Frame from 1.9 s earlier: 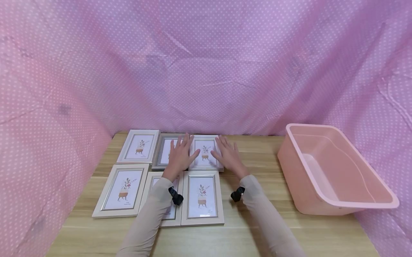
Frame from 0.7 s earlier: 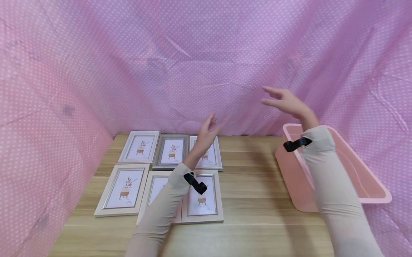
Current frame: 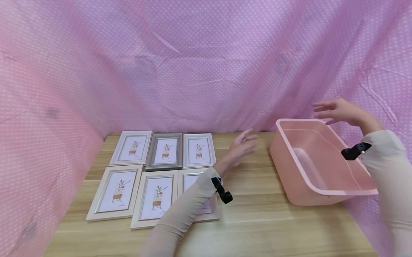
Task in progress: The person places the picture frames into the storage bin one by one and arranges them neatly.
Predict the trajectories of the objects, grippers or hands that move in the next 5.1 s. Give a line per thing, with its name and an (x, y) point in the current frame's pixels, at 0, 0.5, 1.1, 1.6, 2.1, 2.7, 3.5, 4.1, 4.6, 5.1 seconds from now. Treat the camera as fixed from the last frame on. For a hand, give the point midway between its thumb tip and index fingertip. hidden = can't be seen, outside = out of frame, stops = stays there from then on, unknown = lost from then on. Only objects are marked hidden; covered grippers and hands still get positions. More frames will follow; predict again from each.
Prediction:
pink plastic storage bin: (318, 161) (318, 161) (320, 159) (317, 160) (307, 160) (290, 157) (263, 152) (256, 151) stops
left hand: (255, 135) (271, 141) (282, 145) (282, 147) (271, 145) (253, 142) (228, 139) (221, 138) (221, 138) (217, 137)
right hand: (313, 110) (333, 126) (337, 134) (335, 140) (327, 143) (313, 143) (285, 137) (278, 135) stops

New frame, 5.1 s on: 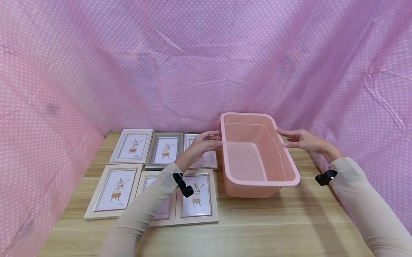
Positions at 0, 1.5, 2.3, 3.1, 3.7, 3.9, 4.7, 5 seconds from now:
left hand: (218, 138) (132, 128) (113, 140) (113, 145) (114, 144) (113, 143) (115, 136) (114, 134)

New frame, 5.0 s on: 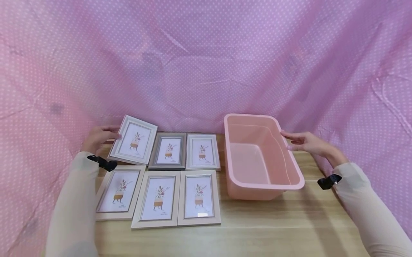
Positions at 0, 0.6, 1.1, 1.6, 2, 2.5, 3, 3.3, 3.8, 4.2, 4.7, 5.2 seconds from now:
white picture frame: (134, 140) (135, 138) (135, 134) (143, 122) (159, 114) (184, 107) (207, 101) (222, 99) (242, 100) (251, 104) (255, 109) (260, 114)
left hand: (117, 132) (118, 129) (114, 126) (120, 116) (136, 109) (161, 102) (184, 95) (199, 93) (222, 92) (233, 96) (240, 100) (245, 104)

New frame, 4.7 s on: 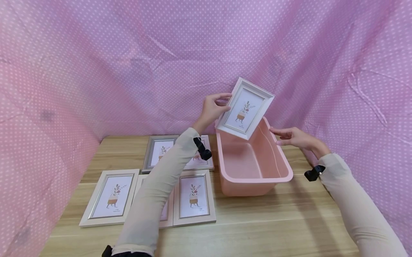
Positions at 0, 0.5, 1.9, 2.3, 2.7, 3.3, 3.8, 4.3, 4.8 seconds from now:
white picture frame: (245, 109) (249, 113) (249, 125) (248, 127) (246, 125) (245, 128) (244, 131) (242, 132) (240, 131)
left hand: (229, 101) (234, 104) (237, 112) (236, 114) (234, 116) (232, 120) (233, 121) (231, 115) (227, 114)

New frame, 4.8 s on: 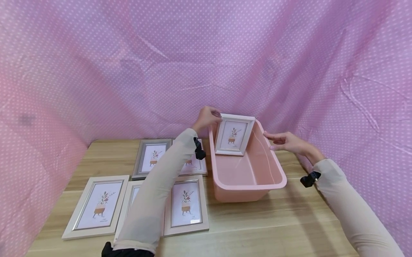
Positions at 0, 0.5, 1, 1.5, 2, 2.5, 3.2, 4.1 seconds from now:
left hand: (220, 117) (219, 117) (217, 115) (218, 115) (215, 114) (182, 122) (139, 138) (138, 146)

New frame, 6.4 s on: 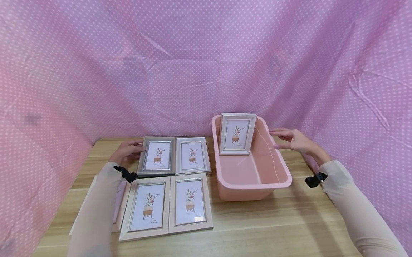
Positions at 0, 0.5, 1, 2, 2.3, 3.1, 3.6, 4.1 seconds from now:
gray picture frame: (158, 156) (158, 154) (157, 151) (158, 145) (157, 141) (162, 130) (170, 123) (181, 117)
left hand: (141, 147) (140, 143) (140, 138) (138, 132) (136, 129) (138, 116) (145, 109) (156, 102)

